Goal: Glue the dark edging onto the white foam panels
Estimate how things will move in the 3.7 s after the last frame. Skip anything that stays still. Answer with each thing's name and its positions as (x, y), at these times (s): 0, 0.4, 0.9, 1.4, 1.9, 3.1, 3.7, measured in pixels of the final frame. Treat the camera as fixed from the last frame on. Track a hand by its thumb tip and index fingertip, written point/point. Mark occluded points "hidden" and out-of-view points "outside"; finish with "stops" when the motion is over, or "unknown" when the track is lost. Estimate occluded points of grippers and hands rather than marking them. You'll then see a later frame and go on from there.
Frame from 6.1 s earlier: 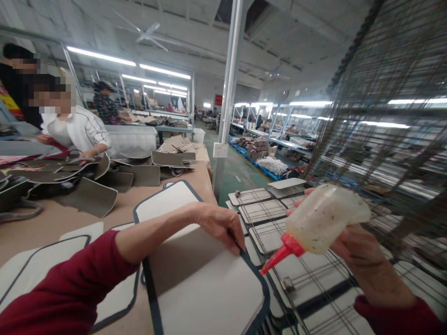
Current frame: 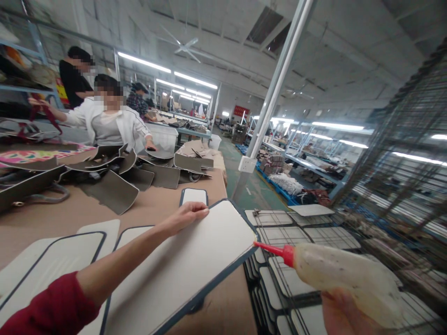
glue squeeze bottle with red nozzle: (339, 276) (325, 268) (322, 251) (321, 230) (307, 201) (344, 249) (324, 242)
white foam panel with dark edging: (183, 270) (184, 274) (181, 277) (182, 281) (187, 279) (202, 297) (189, 284)
left hand: (214, 213)/(206, 217) (212, 215)/(204, 220) (211, 216)/(204, 221) (213, 221)/(205, 225) (218, 222)/(210, 226) (228, 231)/(217, 234) (214, 221)/(206, 225)
right hand: (329, 277)/(342, 268) (318, 274)/(338, 276) (319, 251)/(330, 244) (320, 232)/(319, 216) (310, 204)/(309, 180) (349, 253)/(348, 234) (322, 245)/(330, 229)

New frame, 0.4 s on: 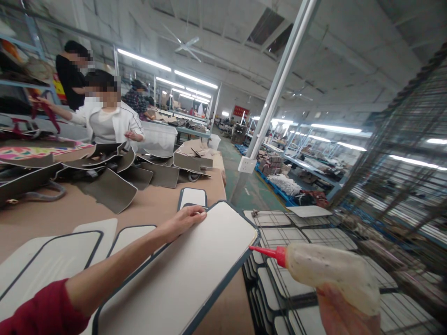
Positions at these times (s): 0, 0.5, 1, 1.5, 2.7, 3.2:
glue squeeze bottle with red nozzle: (325, 270) (321, 253) (321, 232) (308, 203) (344, 251) (324, 244)
white foam panel with dark edging: (183, 274) (180, 278) (180, 282) (186, 280) (201, 299) (188, 285)
left hand: (212, 215)/(203, 220) (211, 217)/(203, 221) (212, 221)/(204, 225) (218, 222)/(209, 226) (228, 232)/(217, 234) (214, 221)/(206, 226)
right hand: (317, 276)/(337, 277) (318, 253)/(329, 246) (321, 234)/(320, 218) (311, 206)/(310, 182) (349, 256)/(347, 236) (322, 247)/(330, 231)

